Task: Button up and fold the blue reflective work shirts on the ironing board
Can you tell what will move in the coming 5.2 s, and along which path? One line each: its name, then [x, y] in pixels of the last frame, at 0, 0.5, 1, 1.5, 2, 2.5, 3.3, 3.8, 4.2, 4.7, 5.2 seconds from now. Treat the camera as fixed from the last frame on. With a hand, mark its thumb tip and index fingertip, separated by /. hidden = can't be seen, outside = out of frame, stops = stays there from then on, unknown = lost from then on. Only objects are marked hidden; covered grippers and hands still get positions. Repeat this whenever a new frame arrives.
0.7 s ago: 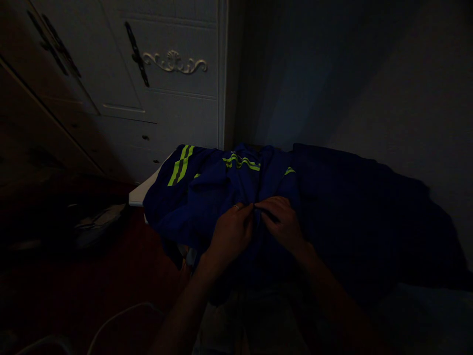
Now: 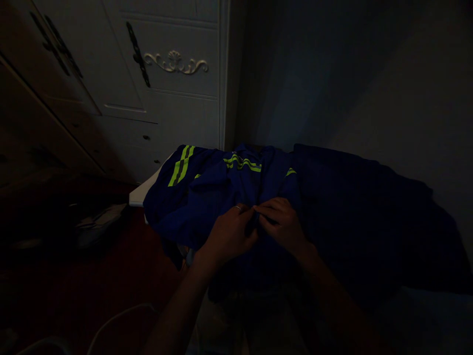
blue work shirt with yellow reflective stripes: [239, 205] [239, 205] [240, 206] [240, 206] [240, 206] [241, 208] [242, 207] [243, 208] [242, 207] [245, 209] [246, 211]
left hand: [255, 229]/[259, 216] [249, 224]/[261, 209] [253, 218]/[259, 212] [249, 211]/[258, 212] [251, 212]/[258, 212] [255, 218]/[258, 215] [253, 219]/[256, 217] [251, 221]/[256, 206] [264, 213]/[260, 206] [258, 194]/[250, 193] [255, 196]/[252, 196]
right hand: [259, 212]/[249, 209] [260, 214]/[248, 209] [260, 213]/[253, 209] [262, 214]/[251, 211] [259, 209]/[253, 209] [261, 213]/[255, 213] [260, 215]/[257, 216] [263, 217]/[256, 204] [273, 189]/[274, 181] [273, 187]/[272, 185] [277, 203]/[271, 197]

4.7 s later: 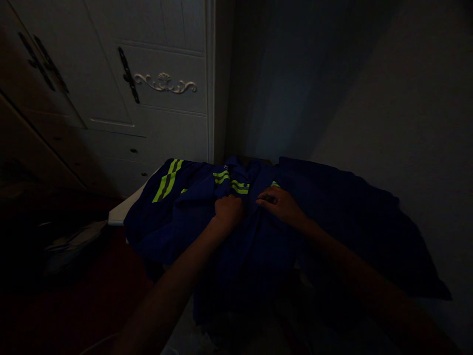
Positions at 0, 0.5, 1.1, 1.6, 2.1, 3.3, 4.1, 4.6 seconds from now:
blue work shirt with yellow reflective stripes: [231, 224] [233, 226] [239, 224] stops
left hand: [244, 209]/[237, 207] [241, 211]/[239, 211] [253, 199]/[252, 202] [254, 208]/[258, 213] [251, 211]/[255, 213] [248, 209]/[256, 208] [253, 196]/[249, 199] [255, 192]/[249, 191]
right hand: [257, 202]/[256, 200] [262, 217]/[257, 211] [261, 201]/[257, 202] [257, 205]/[253, 203] [256, 208]/[250, 204] [259, 207]/[253, 201] [269, 189]/[272, 182] [263, 188]/[262, 177]

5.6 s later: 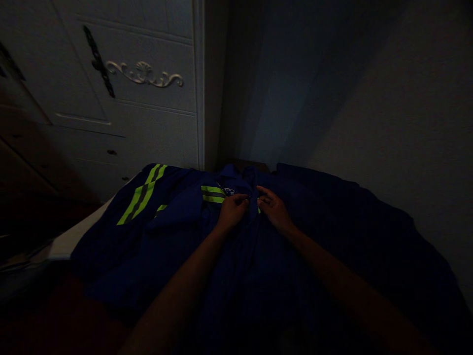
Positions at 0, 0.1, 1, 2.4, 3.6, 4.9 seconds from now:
right hand: [256, 202]/[255, 189] [255, 204]/[253, 191] [253, 203]/[249, 197] [254, 207]/[250, 192] [253, 207]/[249, 194] [248, 211]/[249, 210]

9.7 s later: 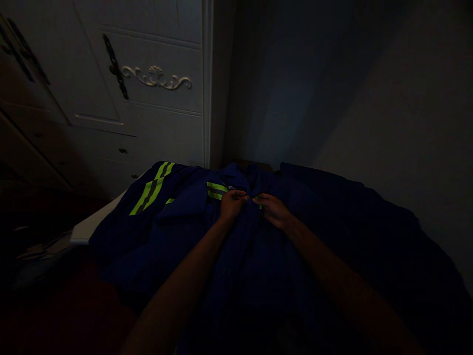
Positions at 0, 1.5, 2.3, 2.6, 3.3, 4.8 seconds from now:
right hand: [251, 201]/[254, 199] [252, 203]/[253, 205] [252, 200]/[256, 203] [254, 201]/[255, 204] [253, 202]/[255, 205] [260, 198]/[255, 182]

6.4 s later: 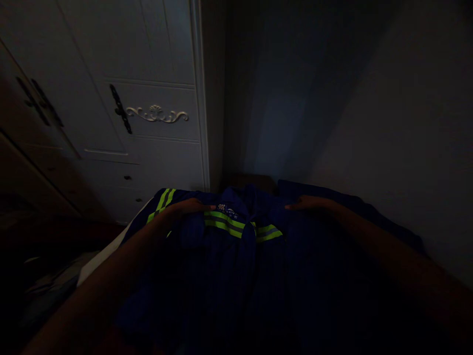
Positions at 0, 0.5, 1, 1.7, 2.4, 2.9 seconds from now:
blue work shirt with yellow reflective stripes: [239, 276] [237, 287] [247, 300] [237, 270] [221, 285] [218, 295]
left hand: [214, 207]/[209, 214] [193, 196]/[191, 203] [170, 160]/[147, 170] [219, 207]/[215, 199] outside/[214, 334] outside
right hand: [285, 207]/[298, 212] [309, 231]/[317, 235] [442, 140]/[451, 143] [285, 210]/[272, 206] [231, 270]/[228, 278] [241, 302]/[241, 303]

